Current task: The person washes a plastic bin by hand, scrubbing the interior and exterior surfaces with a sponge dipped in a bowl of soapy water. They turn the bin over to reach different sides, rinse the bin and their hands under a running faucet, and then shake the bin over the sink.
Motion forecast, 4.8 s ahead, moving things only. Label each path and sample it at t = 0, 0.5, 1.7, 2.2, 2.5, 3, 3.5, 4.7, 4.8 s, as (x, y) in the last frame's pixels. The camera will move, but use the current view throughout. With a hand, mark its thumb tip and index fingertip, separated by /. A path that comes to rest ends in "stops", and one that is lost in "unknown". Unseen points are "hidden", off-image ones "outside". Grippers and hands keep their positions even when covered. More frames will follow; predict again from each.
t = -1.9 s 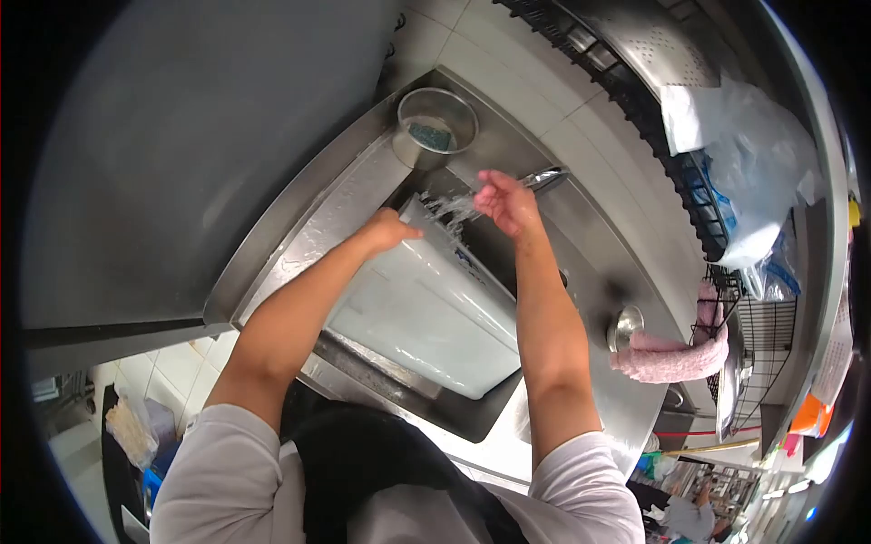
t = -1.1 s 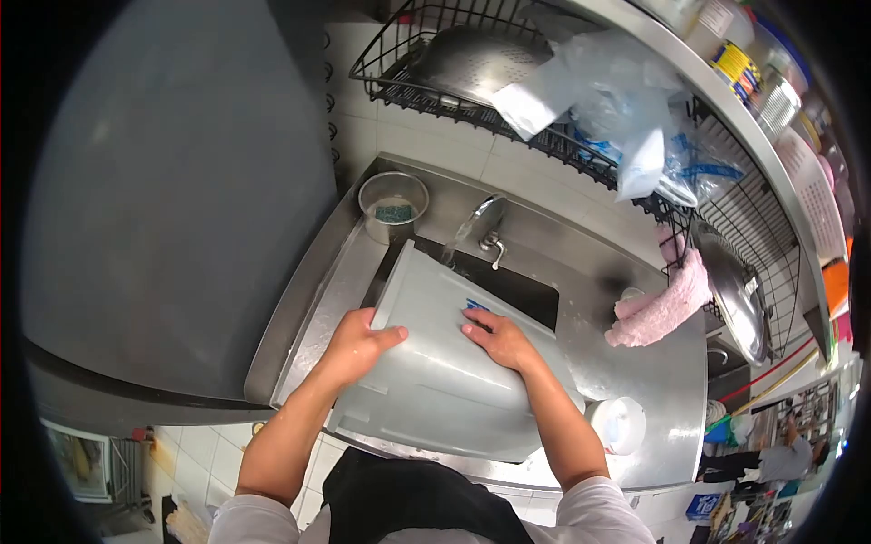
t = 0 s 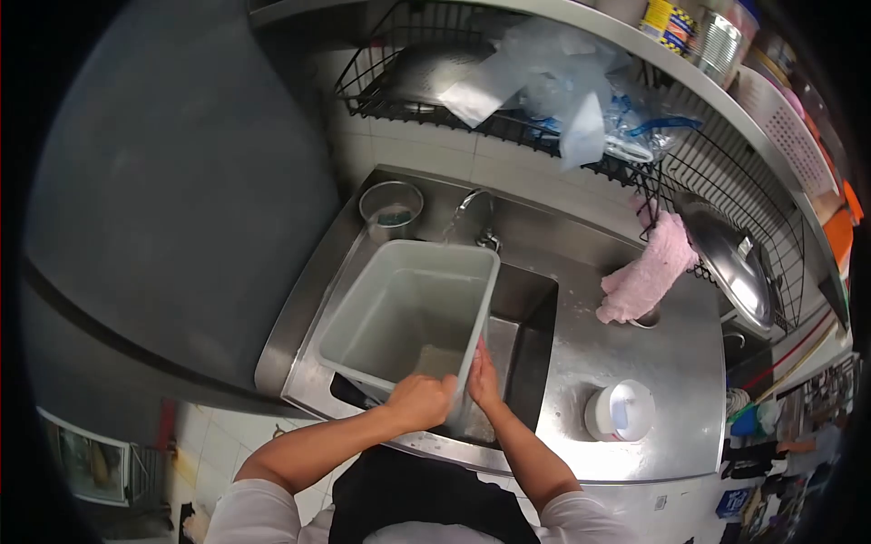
light gray plastic bin: (412, 320) (425, 329) (465, 307) (461, 302) (460, 316) (457, 312) (434, 329) (453, 328) (457, 325)
left hand: (451, 395)/(439, 390) (446, 432)/(445, 407) (417, 259)/(428, 234) (407, 313)/(403, 292) (420, 256)/(421, 245) (416, 317)/(390, 285) (417, 260)/(424, 249) (411, 268)/(420, 247) (425, 258)/(430, 245)
right hand: (475, 351)/(479, 332) (492, 331)/(509, 312) (428, 220)/(420, 225) (430, 222)/(423, 228) (436, 214)/(430, 219) (430, 221)/(424, 228) (439, 218)/(432, 223) (433, 225)/(425, 231) (439, 221)/(430, 226)

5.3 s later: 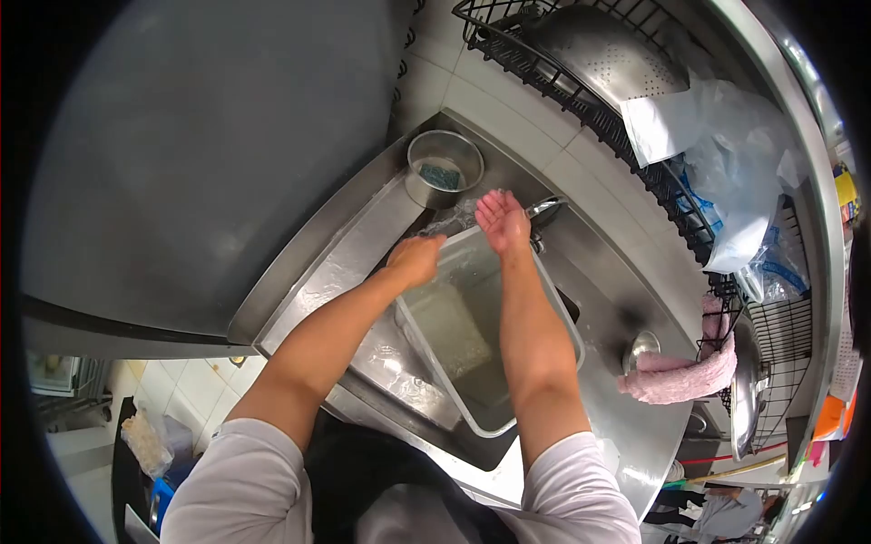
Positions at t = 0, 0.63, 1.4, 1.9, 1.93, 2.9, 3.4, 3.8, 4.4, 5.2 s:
light gray plastic bin: (474, 329) (479, 323) (480, 323) (483, 344) (480, 347) (546, 477) (530, 492) (519, 417) (399, 335) (425, 373)
left hand: (435, 253)/(440, 240) (436, 261)/(436, 244) (431, 251)/(432, 216) (449, 262)/(442, 243) (442, 269)/(435, 248) (521, 542)/(520, 467) outside (637, 516)/(636, 477) (592, 436)/(584, 428) (573, 468)/(584, 438)
right hand: (498, 186)/(482, 191) (524, 208)/(511, 207) (504, 218)/(494, 219) (502, 425)/(534, 421) (502, 427)/(534, 424) (580, 489)/(585, 466) (540, 467)/(542, 451) (504, 413)/(507, 390) (419, 369)/(425, 353) (430, 370)/(421, 352)

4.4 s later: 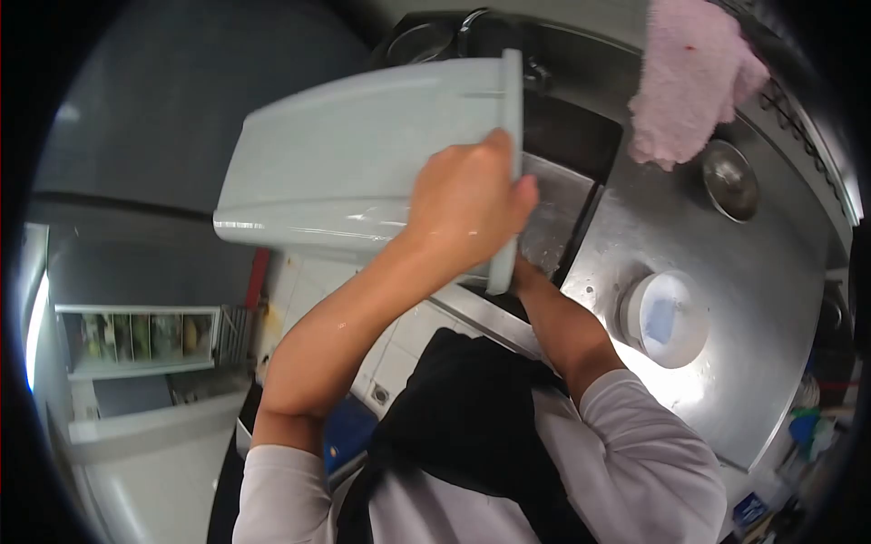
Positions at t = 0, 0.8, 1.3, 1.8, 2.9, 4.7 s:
light gray plastic bin: (374, 166) (363, 172) (326, 164) (328, 171) (284, 180) (282, 181)
left hand: (519, 181)/(492, 166) (524, 248)/(499, 181) (474, 277)/(439, 186) (428, 288)/(393, 192) (400, 319)/(367, 239) (401, 316)/(376, 233)
right hand: (478, 231)/(484, 216) (455, 212)/(453, 202) (446, 205)/(458, 194) (443, 225)/(446, 215) (456, 68)/(453, 72) (531, 90)/(526, 89)

